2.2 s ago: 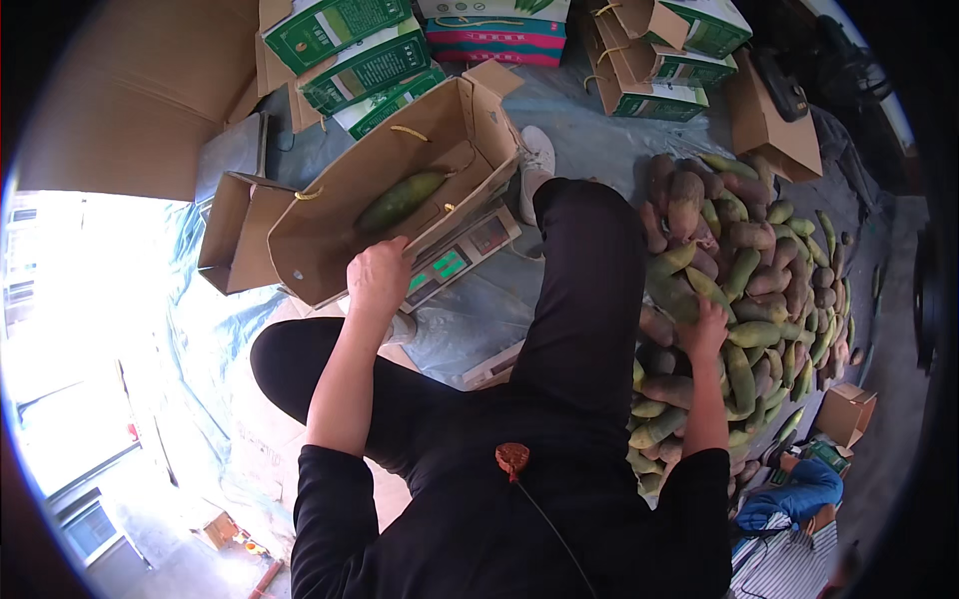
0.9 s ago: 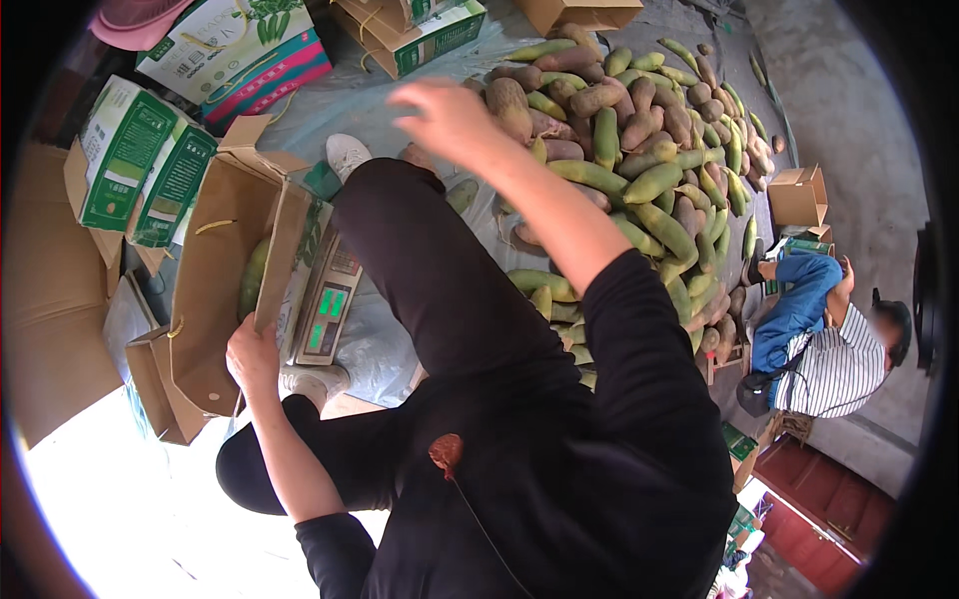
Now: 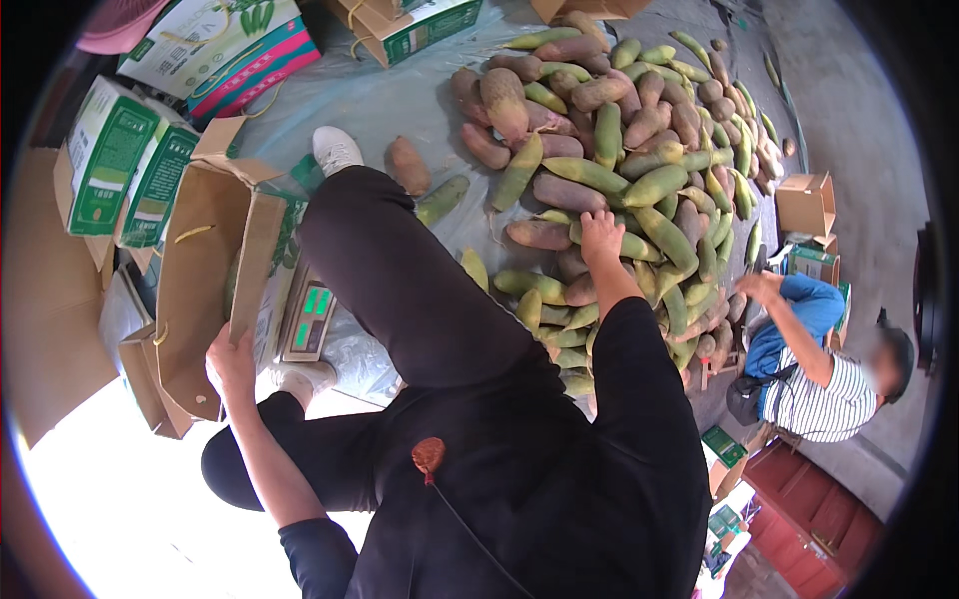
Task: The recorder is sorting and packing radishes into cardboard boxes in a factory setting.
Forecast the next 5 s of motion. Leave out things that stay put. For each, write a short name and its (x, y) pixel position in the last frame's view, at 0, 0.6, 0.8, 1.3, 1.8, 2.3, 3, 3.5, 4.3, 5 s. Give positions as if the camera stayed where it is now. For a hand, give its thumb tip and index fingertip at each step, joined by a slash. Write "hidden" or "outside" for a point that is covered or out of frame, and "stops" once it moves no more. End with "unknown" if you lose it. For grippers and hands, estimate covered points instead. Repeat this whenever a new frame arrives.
open cardboard box with yellow rope handles: (219, 277) (219, 277) (219, 277) (219, 277) (219, 277) (219, 277) (225, 271) (224, 285) (224, 297) (224, 280)
green radish with pale tip: (625, 243) (538, 176) (433, 111) (170, 215) (225, 265) stops
slender green radish: (441, 201) (441, 201) (441, 201) (441, 201) (441, 201) (441, 201) (461, 192) (424, 131) (239, 275) (239, 275)
left hand: (247, 333)/(240, 323) (258, 326)/(251, 320) (257, 330)/(249, 325) (255, 327)/(247, 319) (251, 328)/(239, 321) (248, 334)/(241, 325) (262, 335)/(259, 321) (266, 334)/(264, 324) (259, 328)/(252, 320) (253, 333)/(239, 321)
right hand: (593, 233)/(588, 220) (544, 195)/(551, 155) (459, 130)/(477, 69) (148, 229)/(173, 150) (460, 135)/(472, 119) (463, 219)/(457, 202) (447, 229)/(436, 216) (424, 157)/(424, 116) (208, 247)/(167, 233) (537, 223)/(540, 210)

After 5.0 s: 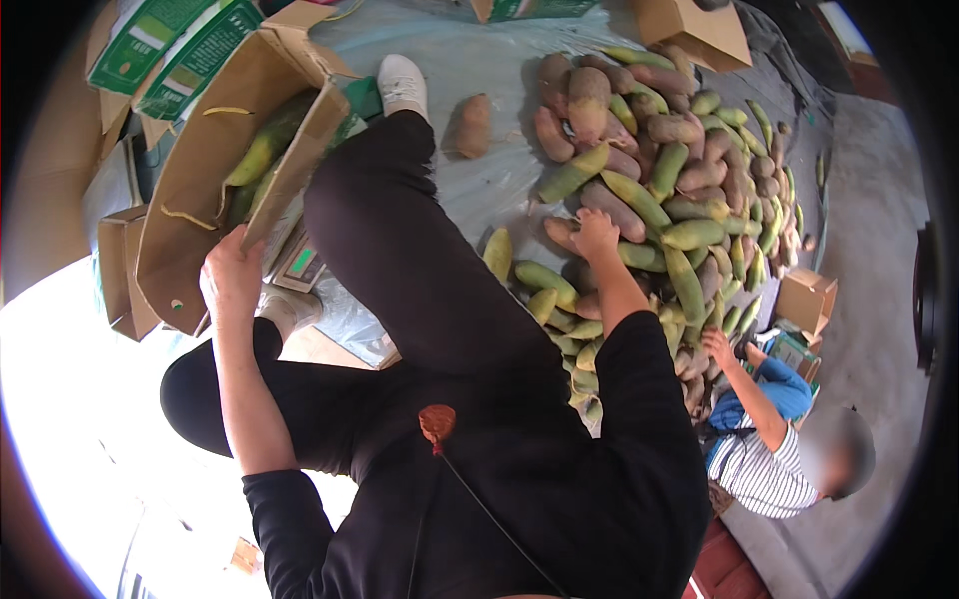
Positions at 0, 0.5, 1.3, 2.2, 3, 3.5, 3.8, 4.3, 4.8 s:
open cardboard box with yellow rope handles: (244, 177) (237, 181) (234, 184) (237, 192) (238, 181) (229, 189) (229, 189) (229, 189) (240, 180)
dark brownish radish: (571, 235) (567, 232) (311, 38) (219, 253) stops
thick green radish: (545, 283) (545, 283) (545, 283) (545, 283) (531, 276) (564, 230) (530, 91) (279, 90) (301, 171)
left hand: (260, 246)/(247, 227) (272, 250)/(264, 238) (285, 252)/(265, 214) (269, 247)/(259, 220) (272, 248)/(256, 215) (298, 252)/(280, 209) (290, 260)/(282, 227) (291, 264)/(287, 244) (281, 260)/(279, 248)
right hand: (574, 228)/(582, 216) (561, 230)/(569, 218) (322, 63)/outside (479, 72)/(476, 59) (537, 277)/(534, 258) (562, 234)/(578, 203) (570, 103)/(606, 69) (294, 60)/outside (518, 152)/(530, 143)

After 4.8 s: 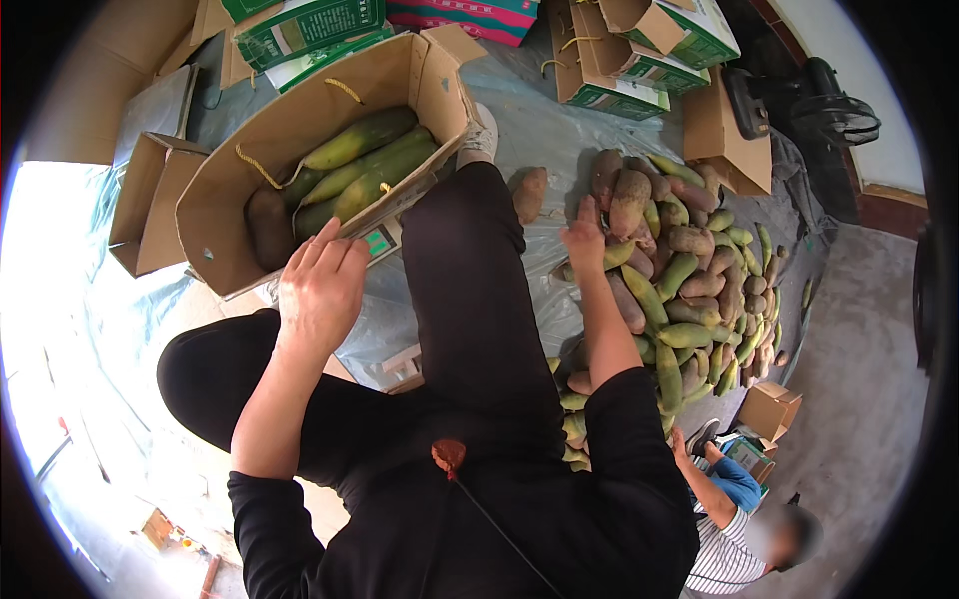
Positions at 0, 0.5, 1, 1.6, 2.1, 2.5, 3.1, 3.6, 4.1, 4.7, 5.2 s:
reddish-brown radish: (529, 195) (530, 186) (535, 186) (500, 69) (303, 180) (282, 197) stops
large reddish-brown radish: (601, 387) (601, 387) (601, 387) (601, 387) (601, 387) (601, 387) (601, 387) (594, 384) (599, 315) (411, 72) (380, 140)
left hand: (354, 260)/(358, 248) (358, 267)/(361, 252) (365, 275)/(365, 248) (371, 275)/(369, 248) (378, 284)/(377, 258) (365, 275)/(366, 255) (341, 240)/(348, 224) (343, 245)/(349, 232) (364, 269)/(367, 257) (304, 236)/(302, 223) (301, 231)/(298, 223)
right hand: (558, 228)/(569, 223) (529, 207)/(565, 202) (535, 207)/(547, 210) (535, 108)/(535, 49) (292, 194)/(311, 137) (490, 126)/(488, 100) (598, 340)/(608, 330) (604, 403)/(608, 367) (605, 340)/(621, 303) (437, 117)/(417, 32) (508, 118)/(522, 72)

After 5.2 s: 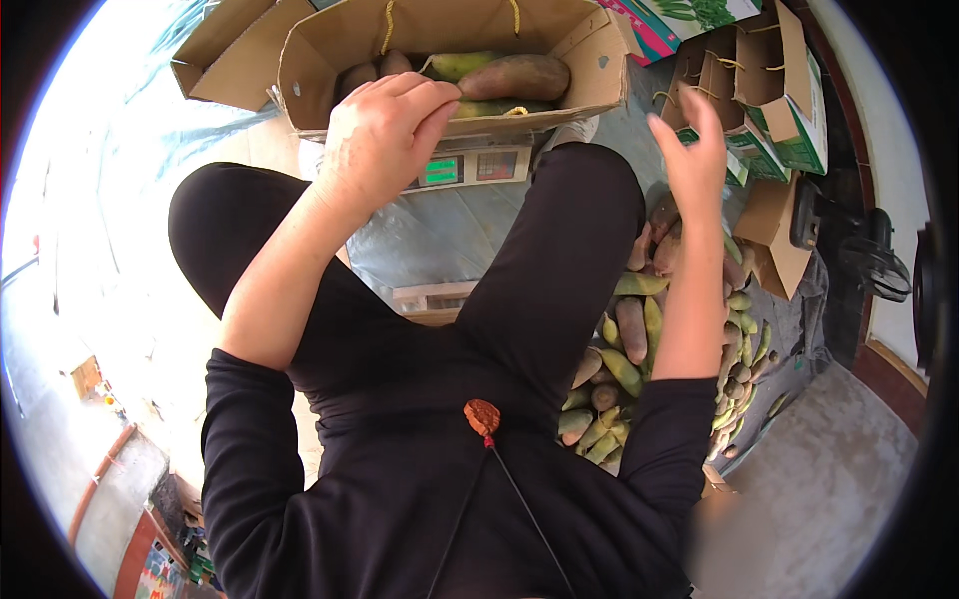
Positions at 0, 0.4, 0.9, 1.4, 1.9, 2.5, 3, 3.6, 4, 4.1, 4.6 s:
reddish-brown radish: (396, 66) (396, 66) (396, 66) (396, 66) (396, 66) (396, 66) (396, 66) (405, 110) (385, 45) (448, 11) (710, 238)
left hand: (452, 107)/(452, 98) (463, 107)/(465, 99) (461, 102)/(463, 94) (439, 89)/(445, 75) (341, 21)/outside (304, 64)/(271, 45) (310, 87)/(304, 70) (328, 85)/(307, 71) (324, 76)/(300, 61) (325, 77)/(300, 59) (316, 74)/(300, 62)
right hand: (654, 123)/(681, 95) (600, 285)/(604, 285) (577, 296)/(582, 296) (623, 230)/(627, 218) (658, 107)/(660, 93) (532, 41)/(538, 28) (579, 29)/(582, 27) (404, 90)/(413, 65) (400, 48)/(413, 17) (457, 14)/outside (690, 233)/(719, 234)

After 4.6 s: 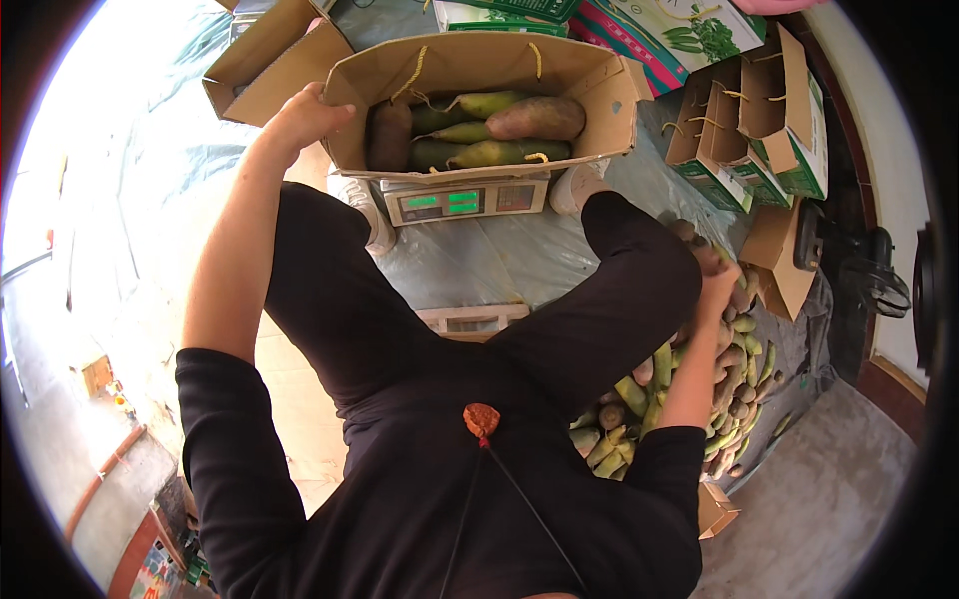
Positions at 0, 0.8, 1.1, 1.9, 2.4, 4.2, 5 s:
open cardboard box with yellow rope handles: (479, 109) (480, 107) (481, 107) (479, 90) (315, 100) (264, 360) (292, 407)
left hand: (347, 111)/(330, 96) (353, 109)/(337, 104) (355, 111)/(341, 111) (345, 82)/(337, 85) (196, 164)/(205, 170) (315, 303)/(308, 289) (328, 338)/(324, 333)
right hand: (690, 259)/(719, 259) (679, 170)/(677, 163) (614, 104)/(616, 103) (611, 103)/(614, 94) (465, 48)/(461, 31) (580, 121)/(571, 108) (559, 147)/(556, 131)

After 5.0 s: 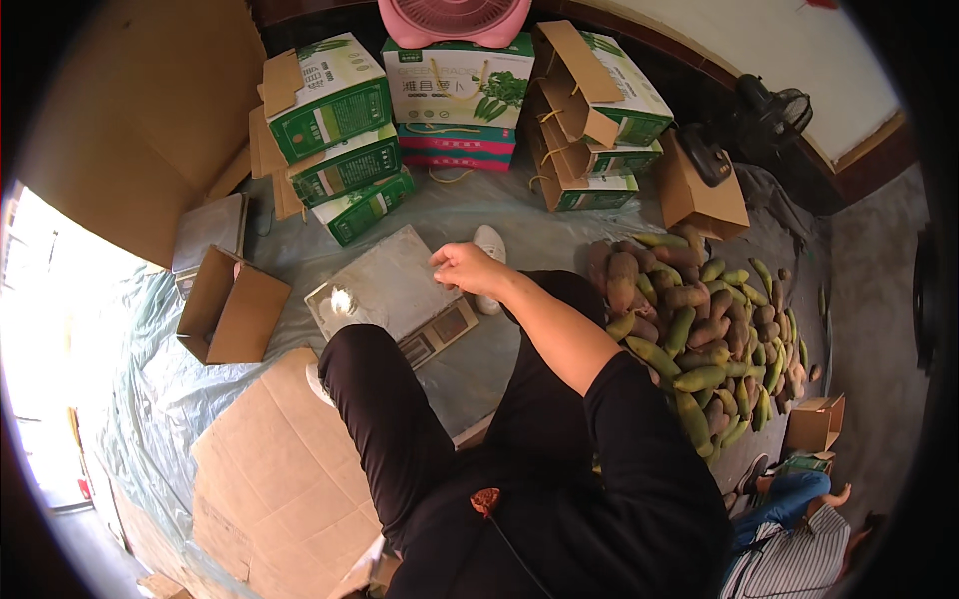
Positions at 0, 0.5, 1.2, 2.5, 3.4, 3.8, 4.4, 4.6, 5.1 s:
open cardboard box with yellow rope handles: (602, 84) (602, 84) (608, 96) (631, 154) (383, 260) (376, 279) (373, 276) (373, 281) (363, 276)
left hand: (376, 509)/(372, 508) (350, 509)/(353, 507) (282, 472)/(288, 469) (390, 306)/(394, 300) (372, 327)/(373, 302) (368, 336)/(369, 332) (360, 332)/(366, 315) stops
right hand: (435, 276)/(430, 265) (422, 269)/(416, 258) (570, 148)/(581, 141) (696, 208)/(696, 205) (505, 193)/(511, 212) (464, 209)/(475, 215) (584, 291)/(580, 287) (586, 368)/(590, 360) (565, 417)/(587, 393)

